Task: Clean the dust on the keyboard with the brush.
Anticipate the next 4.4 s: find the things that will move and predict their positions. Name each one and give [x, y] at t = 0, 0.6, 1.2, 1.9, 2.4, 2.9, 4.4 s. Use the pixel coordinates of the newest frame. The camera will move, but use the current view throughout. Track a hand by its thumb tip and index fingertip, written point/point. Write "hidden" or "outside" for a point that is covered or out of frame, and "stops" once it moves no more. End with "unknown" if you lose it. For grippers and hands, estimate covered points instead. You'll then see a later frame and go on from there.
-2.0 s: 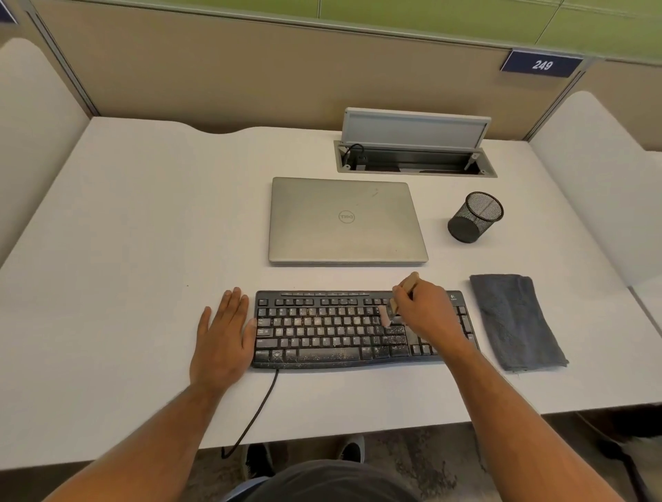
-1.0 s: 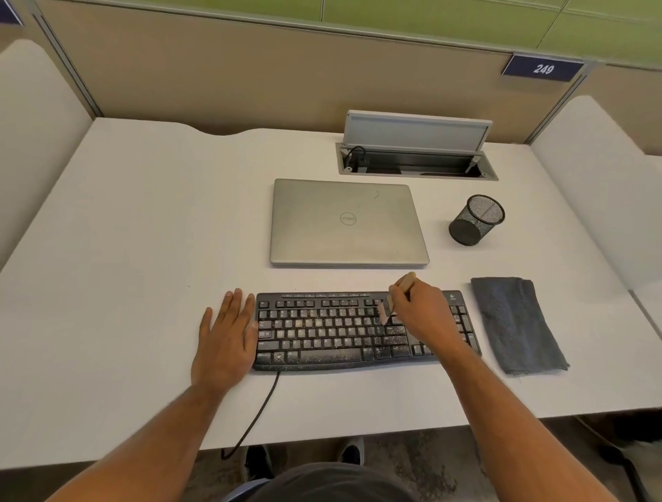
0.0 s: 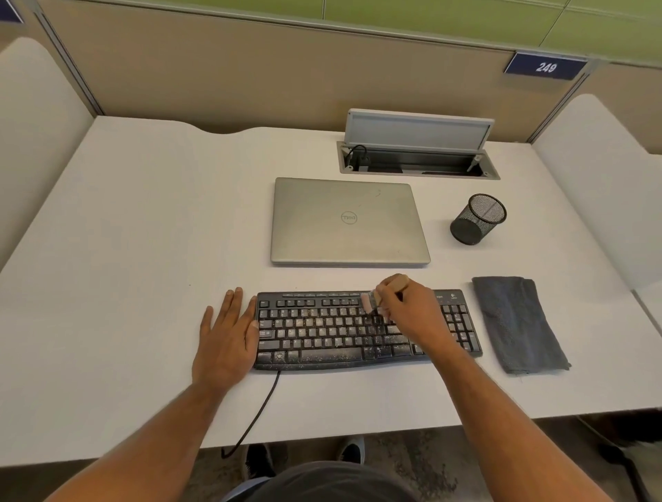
small wooden-handled brush: [376, 298] [376, 297] [373, 303] [369, 308] [367, 311] [368, 301] [350, 299]
right hand: [383, 284]/[380, 297] [381, 286]/[377, 300] [380, 290]/[374, 302] [378, 291]/[372, 306] [373, 294]/[368, 308] [376, 290]/[369, 301] [340, 299]/[343, 308]

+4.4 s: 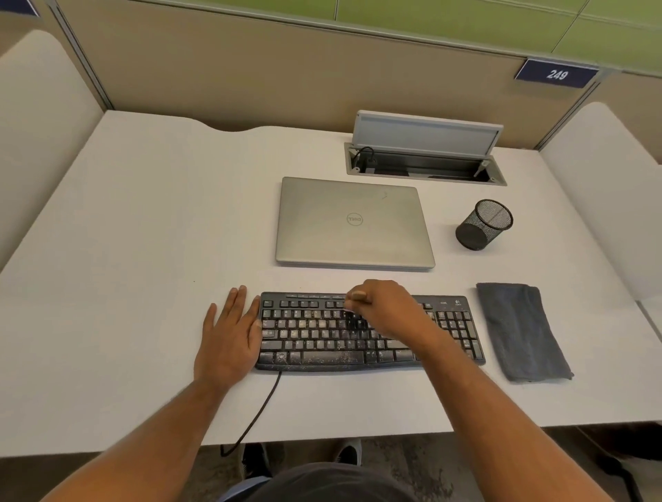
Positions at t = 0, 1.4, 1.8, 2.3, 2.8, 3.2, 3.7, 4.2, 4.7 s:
small wooden-handled brush: [355, 301] [357, 294] [355, 302] [348, 292] [344, 303] [347, 293] [337, 301] [331, 296] [323, 290]
right hand: [344, 301]/[347, 310] [367, 281]/[360, 292] [362, 284]/[358, 301] [358, 279]/[350, 291] [351, 283]/[347, 304] [355, 279]/[348, 293] [344, 283]/[340, 299] [338, 280]/[333, 298] [332, 277]/[325, 286]

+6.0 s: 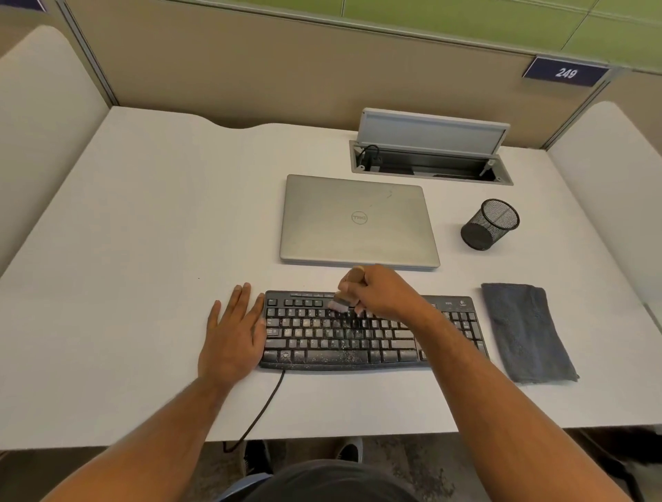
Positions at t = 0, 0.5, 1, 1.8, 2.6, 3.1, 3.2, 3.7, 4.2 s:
small wooden-handled brush: [344, 298] [335, 291] [358, 302] [347, 307] [342, 299] [338, 310] [339, 303] [336, 304] [328, 306]
right hand: [345, 283]/[345, 295] [338, 281]/[336, 292] [370, 288]/[361, 305] [355, 290]/[350, 309] [351, 284]/[346, 301] [344, 293]/[341, 312] [345, 286]/[342, 306] [338, 290]/[338, 308] [330, 287]/[330, 310]

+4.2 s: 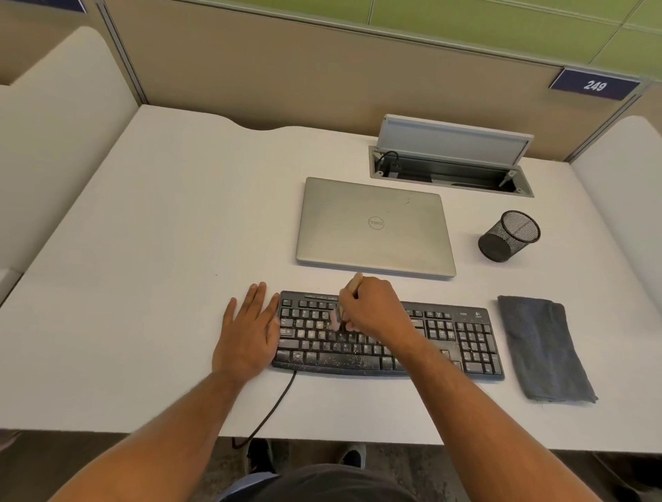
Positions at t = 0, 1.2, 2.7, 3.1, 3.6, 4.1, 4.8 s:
small wooden-handled brush: [342, 309] [328, 311] [319, 312] [315, 298] [310, 311] [308, 309] [296, 307]
right hand: [346, 290]/[345, 314] [330, 297]/[330, 314] [320, 294]/[322, 315] [321, 289]/[317, 305] [312, 294]/[310, 312] [310, 295]/[308, 313] [301, 293]/[298, 313]

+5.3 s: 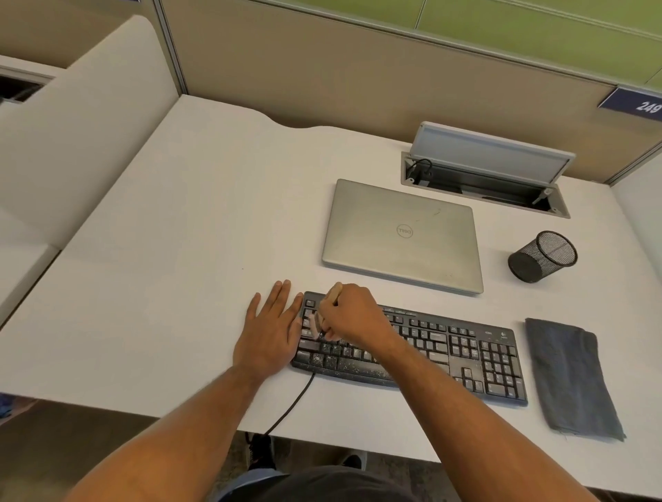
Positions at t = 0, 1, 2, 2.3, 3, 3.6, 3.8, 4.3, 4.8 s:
small wooden-handled brush: [322, 314] [317, 307] [365, 320] [355, 311] [382, 322] [405, 327] [420, 334] [434, 336] [457, 338]
right hand: [327, 300]/[326, 322] [312, 306]/[314, 310] [365, 309]/[372, 321] [356, 307]/[355, 313] [381, 314]/[377, 319] [407, 320]/[405, 330] [422, 329]/[418, 334] [436, 331]/[432, 335] [460, 330]/[460, 342]

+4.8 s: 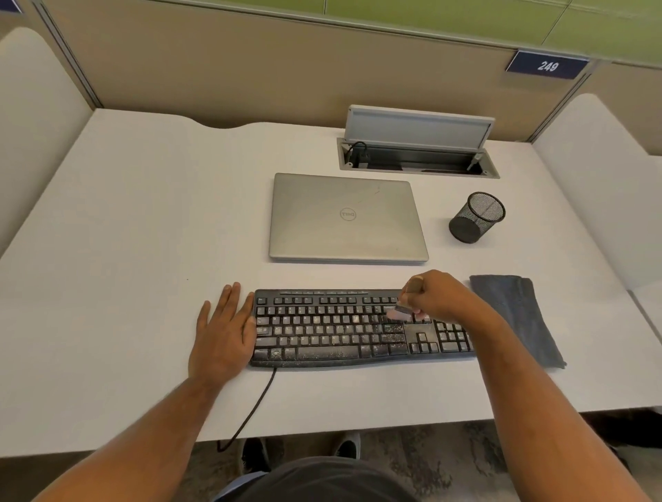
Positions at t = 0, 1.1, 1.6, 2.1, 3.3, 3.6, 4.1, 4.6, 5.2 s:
small wooden-handled brush: [404, 306] [412, 317] [402, 308] [400, 312] [390, 308] [391, 309] [382, 305] [375, 319] [364, 317]
right hand: [406, 298]/[408, 309] [415, 298]/[419, 319] [413, 288]/[407, 311] [403, 297]/[407, 319] [393, 295]/[391, 312] [393, 297]/[391, 314] [386, 297]/[382, 313] [379, 303]/[377, 325] [366, 300]/[364, 319]

